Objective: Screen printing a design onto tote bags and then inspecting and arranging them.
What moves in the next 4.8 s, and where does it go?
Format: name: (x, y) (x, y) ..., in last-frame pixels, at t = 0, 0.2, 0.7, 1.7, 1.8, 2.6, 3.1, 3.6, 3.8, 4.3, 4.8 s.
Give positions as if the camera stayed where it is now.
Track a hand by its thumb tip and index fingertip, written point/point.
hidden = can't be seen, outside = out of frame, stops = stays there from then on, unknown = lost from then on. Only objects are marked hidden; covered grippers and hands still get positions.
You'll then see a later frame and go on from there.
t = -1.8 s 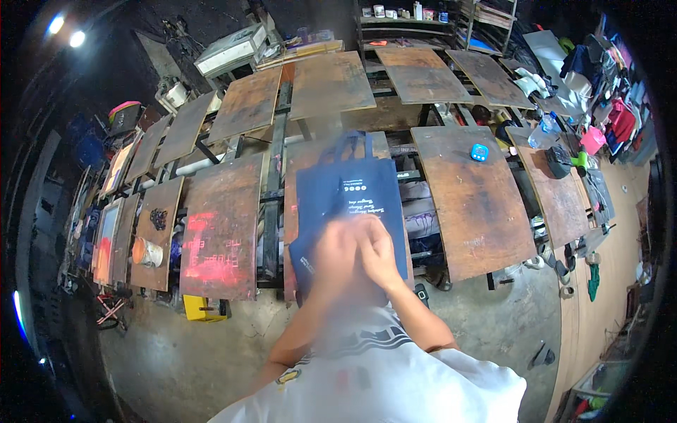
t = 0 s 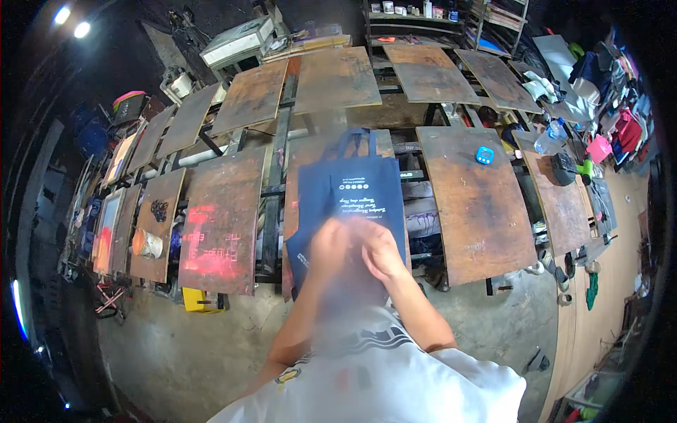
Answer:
navy blue printed tote bag: (343, 271) (343, 271) (344, 271) (343, 275) (343, 273) (340, 279) (348, 279) (326, 276) (307, 287) (229, 347) (187, 393)
left hand: (343, 227)/(346, 234) (343, 230)/(345, 238) (339, 226)/(342, 234) (334, 232)/(338, 239) (328, 229)/(335, 234) (354, 245)/(351, 239) (355, 235)/(358, 219) (333, 242)/(324, 234) (300, 258)/(292, 253) (202, 344)/(199, 339) (208, 386)/(209, 385)
right hand: (359, 228)/(351, 224) (363, 227)/(353, 226) (354, 235)/(353, 233) (347, 236)/(346, 244) (352, 234)/(349, 240) (359, 231)/(355, 229) (379, 234)/(377, 229) (360, 230)/(360, 220) (333, 236)/(330, 238) (226, 307)/(227, 312) (201, 382)/(206, 379)

